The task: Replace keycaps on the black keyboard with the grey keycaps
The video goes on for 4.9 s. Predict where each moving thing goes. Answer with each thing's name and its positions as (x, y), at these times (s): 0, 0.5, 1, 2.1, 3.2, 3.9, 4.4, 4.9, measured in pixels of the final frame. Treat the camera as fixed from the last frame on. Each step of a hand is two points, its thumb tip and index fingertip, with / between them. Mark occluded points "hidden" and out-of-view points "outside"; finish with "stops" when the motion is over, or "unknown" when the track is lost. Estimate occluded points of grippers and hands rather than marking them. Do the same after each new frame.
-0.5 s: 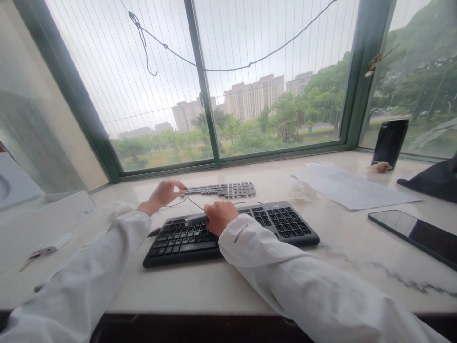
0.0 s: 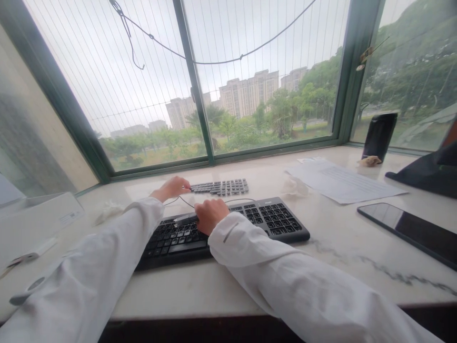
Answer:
dark grey keycap puller with brush: (191, 221) (190, 221) (190, 221) (202, 199) (192, 201) (194, 198) (183, 204) (196, 196)
left hand: (191, 191)/(191, 191) (193, 192)/(193, 191) (193, 190)/(193, 191) (185, 226)/(187, 224) (184, 237)/(188, 236) (184, 237)/(189, 235) (183, 237)/(188, 235) (183, 236)/(191, 232)
right hand: (201, 220)/(200, 215) (201, 220)/(200, 216) (201, 220)/(200, 216) (202, 198)/(203, 201) (175, 197)/(188, 212) (177, 195)/(191, 208) (164, 206)/(180, 217) (179, 195)/(193, 205)

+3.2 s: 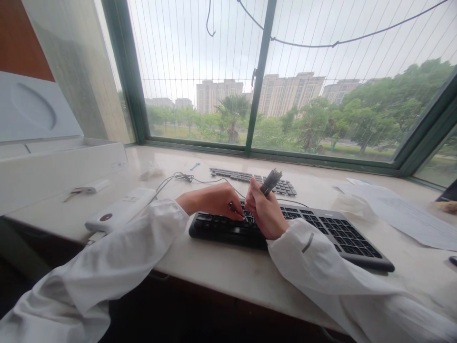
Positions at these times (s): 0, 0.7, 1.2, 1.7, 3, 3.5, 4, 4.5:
dark grey keycap puller with brush: (266, 187) (266, 185) (257, 187) (267, 183) (256, 181) (260, 183) (256, 183) (254, 181)
left hand: (240, 220)/(242, 220) (240, 219)/(243, 219) (240, 219)/(243, 219) (240, 218)/(242, 216) (232, 226)/(238, 216) stops
right hand: (251, 178)/(254, 196) (251, 176)/(256, 193) (240, 183)/(246, 199) (252, 176)/(256, 191) (242, 177)/(246, 193) (246, 177)/(246, 193) (241, 178)/(243, 196) (240, 178)/(242, 196)

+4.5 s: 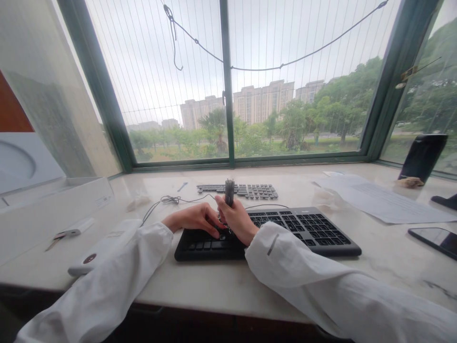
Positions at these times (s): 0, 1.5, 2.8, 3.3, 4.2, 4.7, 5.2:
dark grey keycap puller with brush: (229, 195) (214, 217) (229, 211) (230, 211) (230, 210) (226, 207) (218, 217)
small black keycap: hidden hidden (222, 202) (222, 203) (220, 201) (210, 192) (209, 186)
right hand: (215, 195)/(222, 211) (201, 222)/(204, 226) (236, 209)/(226, 199) (232, 207)/(225, 199) (234, 207)/(226, 201) (233, 210)/(228, 209) (226, 216)/(226, 214)

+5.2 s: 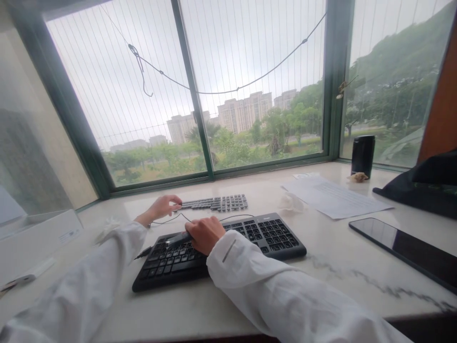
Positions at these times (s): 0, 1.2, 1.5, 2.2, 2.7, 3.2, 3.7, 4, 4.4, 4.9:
small black keycap: (181, 206) (188, 208) (189, 209) (186, 206) (183, 206) (188, 211) (189, 213) (188, 211) stops
left hand: (181, 207)/(181, 205) (187, 210)/(188, 209) (188, 211)/(190, 209) (187, 209)/(185, 205) (189, 209)/(186, 205) (191, 213)/(189, 212) (189, 216)/(190, 213) (187, 213)/(189, 212) (187, 208)/(188, 206) (188, 209)/(189, 207)

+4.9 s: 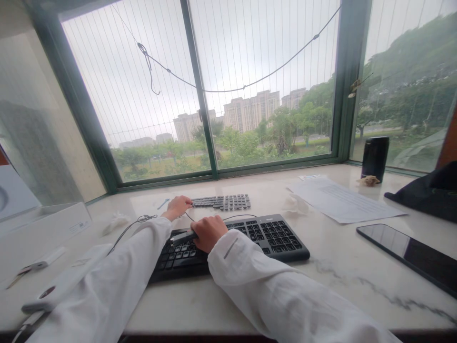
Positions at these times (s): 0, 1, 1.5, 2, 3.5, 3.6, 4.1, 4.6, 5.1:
dark grey keycap puller with brush: (186, 237) (186, 237) (189, 231) (195, 207) (205, 204) (204, 204) (200, 205) (193, 209) (189, 214)
left hand: (191, 206)/(192, 204) (191, 206)/(194, 202) (189, 202)/(189, 201) (184, 249)/(190, 240) (192, 238)/(194, 238) (192, 236)/(195, 237) (190, 238)/(190, 239) (180, 254)/(186, 243) (181, 258)/(187, 248)
right hand: (194, 235)/(197, 233) (193, 236)/(197, 233) (195, 230)/(195, 227) (192, 213)/(195, 207) (199, 195)/(199, 205) (202, 194)/(200, 203) (189, 205)/(195, 213) (182, 212)/(190, 216) (179, 220)/(185, 226)

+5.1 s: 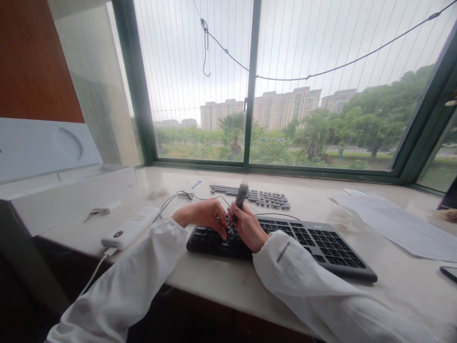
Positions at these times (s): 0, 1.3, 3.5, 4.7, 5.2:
dark grey keycap puller with brush: (240, 200) (237, 202) hidden (222, 210) (224, 209)
left hand: (227, 239)/(230, 231) (227, 233)/(229, 229) stops

